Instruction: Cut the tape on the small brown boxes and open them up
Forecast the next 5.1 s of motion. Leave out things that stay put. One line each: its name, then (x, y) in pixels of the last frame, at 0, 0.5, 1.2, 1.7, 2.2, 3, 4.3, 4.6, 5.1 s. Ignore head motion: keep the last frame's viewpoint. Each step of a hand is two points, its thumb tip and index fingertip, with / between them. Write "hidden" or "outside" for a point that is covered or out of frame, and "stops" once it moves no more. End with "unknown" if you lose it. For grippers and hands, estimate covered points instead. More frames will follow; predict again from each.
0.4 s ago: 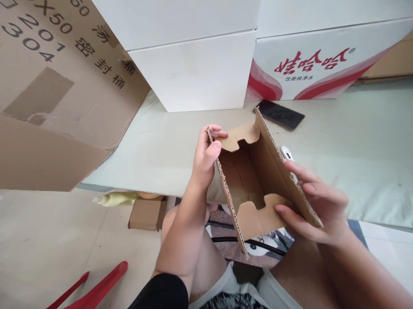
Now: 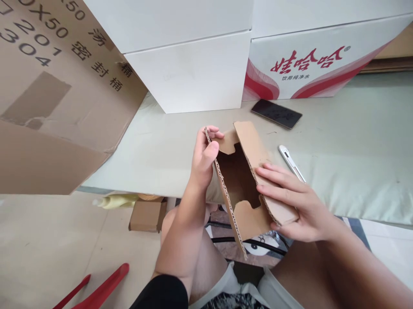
small brown cardboard box with clear tape: (248, 185) (250, 182) (252, 182) (238, 183) (245, 168) (242, 155) (263, 133) (252, 134) (250, 134)
left hand: (216, 141)/(216, 133) (235, 146)/(226, 125) (228, 146)/(229, 133) (224, 148)/(226, 136) (217, 146)/(220, 126) (202, 140)/(211, 129) (222, 140)/(222, 134) (238, 155)/(240, 142) (242, 154)/(242, 144)
right hand: (268, 227)/(255, 187) (272, 208)/(253, 195) (300, 198)/(270, 165) (257, 175)/(246, 160) (271, 167)/(257, 153) (294, 154)/(275, 149) (307, 154)/(274, 151) (288, 159)/(260, 151) (253, 175)/(254, 153)

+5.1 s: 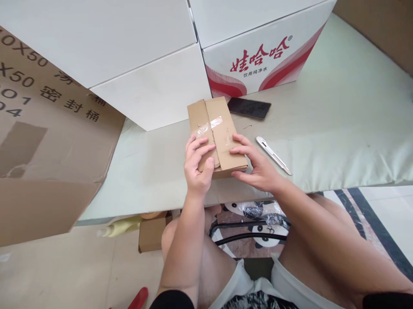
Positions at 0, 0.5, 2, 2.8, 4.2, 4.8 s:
small brown cardboard box with clear tape: (217, 137) (218, 138) (247, 151) stops
white utility knife: (274, 155) (267, 149) (297, 153) (280, 162) (279, 165) (280, 166)
left hand: (213, 158)/(215, 148) (212, 159)/(215, 148) (239, 169)/(240, 149) stops
right hand: (231, 174)/(226, 154) (266, 141)/(268, 137) (260, 144)/(257, 136) (253, 151)/(248, 145) (253, 156)/(248, 151) (255, 157)/(250, 151)

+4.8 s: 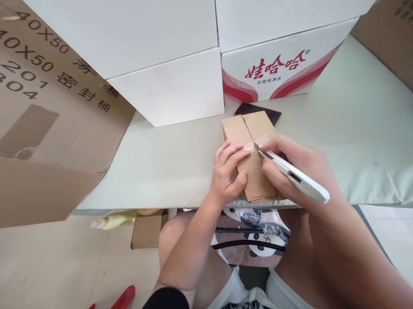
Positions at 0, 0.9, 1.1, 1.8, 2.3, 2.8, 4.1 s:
small brown cardboard box with clear tape: (254, 156) (256, 156) (256, 156) (256, 156) (256, 156) (256, 156) (264, 184)
white utility knife: (292, 173) (309, 166) (283, 162) (272, 150) (277, 151) (274, 154) hidden
left hand: (249, 172)/(251, 153) (231, 165)/(229, 143) (229, 156)/(229, 150) (230, 160)/(234, 158) (230, 160)/(234, 159) (230, 160)/(235, 159) (223, 173)/(217, 161)
right hand: (268, 163)/(262, 156) (279, 152)/(275, 145) (268, 150)/(264, 138) (261, 149)/(255, 139) (262, 150)/(257, 141) (260, 150)/(256, 141) (325, 167)/(317, 151)

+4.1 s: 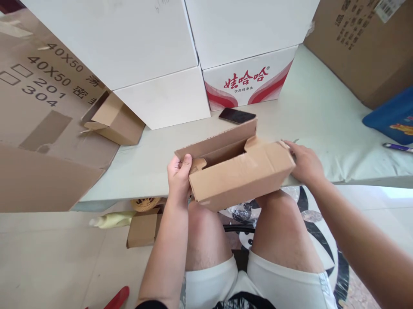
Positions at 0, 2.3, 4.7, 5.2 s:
small brown cardboard box with clear tape: (236, 170) (242, 190) hidden (235, 233)
left hand: (192, 152)/(193, 149) (180, 180)/(198, 180) unknown
right hand: (286, 156)/(282, 144) (313, 196)/(306, 176) (291, 210)/(293, 199) (299, 248)/(283, 240)

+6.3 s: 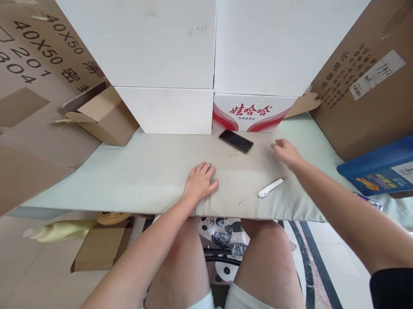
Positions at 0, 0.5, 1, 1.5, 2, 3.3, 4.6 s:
small brown cardboard box with torn patch: (103, 115) (103, 115) (103, 115) (111, 120) (141, 161) (216, 172) (214, 178)
left hand: (215, 179)/(215, 170) (212, 178)/(216, 172) (144, 146)/(147, 136) (93, 132)/(99, 129) (128, 182)/(132, 181) (211, 145)/(210, 120) (218, 148)/(220, 141)
right hand: (273, 141)/(273, 140) (217, 182)/(213, 174) (216, 184)/(214, 176) (216, 184)/(214, 177) (215, 184)/(213, 177) (219, 218)/(232, 217) (224, 205)/(212, 208)

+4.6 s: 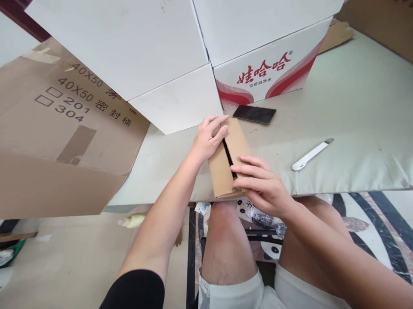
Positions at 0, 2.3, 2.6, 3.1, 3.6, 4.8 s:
white utility knife: (312, 154) (312, 154) (312, 154) (312, 154) (312, 154) (347, 170)
small brown cardboard box with torn patch: (231, 159) (240, 162) (232, 164) (232, 164) (231, 164) (244, 168)
left hand: (227, 126)/(228, 119) (213, 158)/(212, 152) (215, 168)/(210, 147) (217, 165)/(204, 151) (229, 122)/(226, 135) (226, 125)/(223, 142)
right hand: (243, 184)/(230, 188) (244, 194)/(237, 193) (229, 201)/(215, 196) (243, 188)/(236, 188) (241, 194)/(233, 191) (295, 151)/(298, 162)

